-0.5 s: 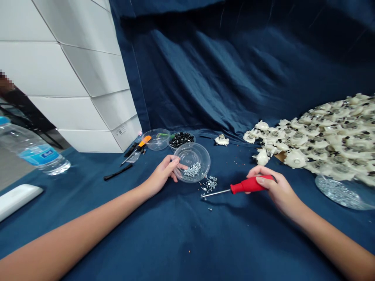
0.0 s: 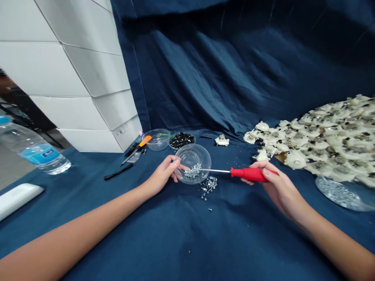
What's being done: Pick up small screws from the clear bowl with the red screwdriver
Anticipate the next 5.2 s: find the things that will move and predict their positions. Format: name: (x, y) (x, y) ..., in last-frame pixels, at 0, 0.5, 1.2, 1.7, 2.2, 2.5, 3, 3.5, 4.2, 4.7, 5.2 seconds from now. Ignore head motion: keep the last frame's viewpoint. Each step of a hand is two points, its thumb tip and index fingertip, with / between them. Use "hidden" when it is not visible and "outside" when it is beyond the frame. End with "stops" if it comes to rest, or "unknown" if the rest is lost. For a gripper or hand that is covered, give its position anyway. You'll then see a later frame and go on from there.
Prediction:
red-handled screwdriver: (241, 173) (243, 185) (245, 185) (245, 181) (243, 177) (243, 186) (240, 173) (246, 190) (245, 181) (242, 170) (245, 179)
right hand: (260, 168)/(253, 170) (254, 173)/(252, 179) (259, 170)/(255, 176) (263, 167)/(255, 173) (260, 168)/(254, 172) (255, 172)/(253, 177) (257, 168)/(252, 169) (256, 174)/(254, 180) (258, 168)/(256, 174) (260, 165)/(253, 167) (260, 166)/(255, 172)

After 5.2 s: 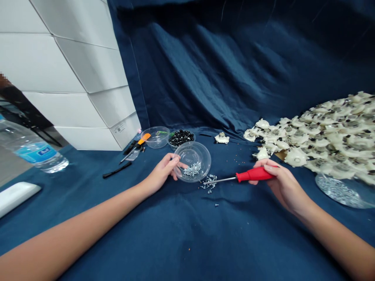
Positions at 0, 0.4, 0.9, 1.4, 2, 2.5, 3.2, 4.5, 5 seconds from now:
red-handled screwdriver: (245, 176) (243, 168) (243, 178) (244, 168) (248, 179) (244, 165) (247, 175) stops
right hand: (261, 164)/(255, 170) (263, 162)/(254, 165) (256, 166)/(254, 172) (267, 162)/(257, 165) (264, 163)/(258, 169) (265, 160)/(257, 162) (260, 162)/(258, 168) (270, 160)/(260, 166) (264, 160)/(259, 166)

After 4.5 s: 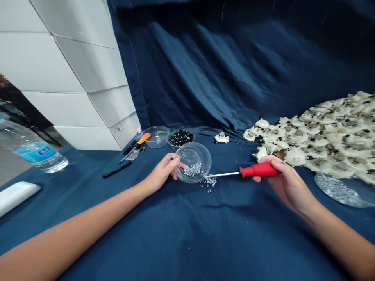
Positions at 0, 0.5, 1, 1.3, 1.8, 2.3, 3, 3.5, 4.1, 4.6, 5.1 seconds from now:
red-handled screwdriver: (247, 172) (247, 172) (246, 170) (241, 168) (245, 174) (240, 167) (245, 176) (237, 171) (237, 179) (241, 181) (239, 169)
right hand: (269, 159)/(259, 165) (264, 159)/(259, 165) (267, 158)/(257, 165) (260, 163)/(251, 164) (258, 162)/(254, 167) (259, 162)/(250, 162) (257, 164)/(253, 168) (255, 167)/(247, 167) (253, 168)/(246, 172) (255, 167)/(249, 172) (257, 163)/(248, 164)

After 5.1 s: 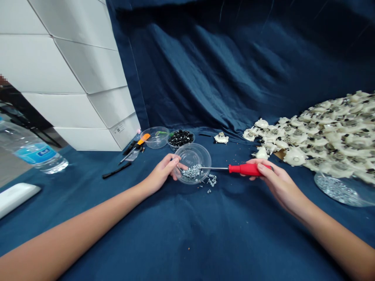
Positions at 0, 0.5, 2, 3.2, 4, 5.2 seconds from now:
red-handled screwdriver: (238, 169) (245, 179) (238, 167) (247, 171) (251, 166) (250, 169)
clear plastic bowl with silver screws: (193, 163) (186, 158) (189, 165) stops
left hand: (179, 157)/(181, 161) (170, 145)/(181, 160) (177, 159)/(179, 154) stops
right hand: (256, 163)/(247, 164) (264, 163)/(253, 169) (256, 162)/(244, 162) (261, 160)/(258, 164) (271, 156)/(261, 159) (270, 157)/(262, 162)

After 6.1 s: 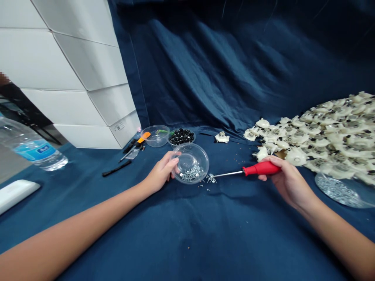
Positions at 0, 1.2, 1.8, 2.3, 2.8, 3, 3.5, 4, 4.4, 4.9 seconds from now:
red-handled screwdriver: (250, 171) (246, 173) (249, 170) (245, 162) (246, 178) (247, 174) (247, 166) (240, 173) (240, 166) (234, 173)
right hand: (268, 157)/(260, 162) (262, 161)/(258, 166) (269, 158)/(261, 162) (267, 158)/(257, 158) (258, 163)/(255, 169) (267, 159)/(257, 165) (272, 158)/(262, 161) (257, 162)/(251, 167) (261, 162)/(252, 164) (251, 167)/(245, 169)

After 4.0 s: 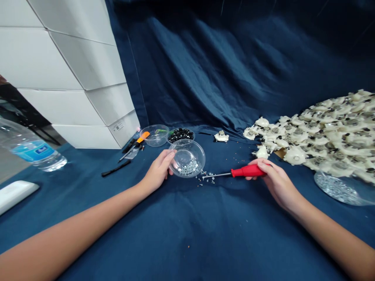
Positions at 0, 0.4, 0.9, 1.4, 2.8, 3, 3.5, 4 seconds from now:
red-handled screwdriver: (240, 173) (239, 166) (234, 172) (234, 173) (235, 169) (235, 169) (237, 169) (240, 165)
right hand: (256, 161)/(250, 166) (260, 161)/(251, 163) (250, 166)/(244, 168) (250, 164)/(244, 168) (252, 162)/(245, 165) (253, 161)/(246, 164) (259, 160)/(246, 162) (262, 158)/(250, 159)

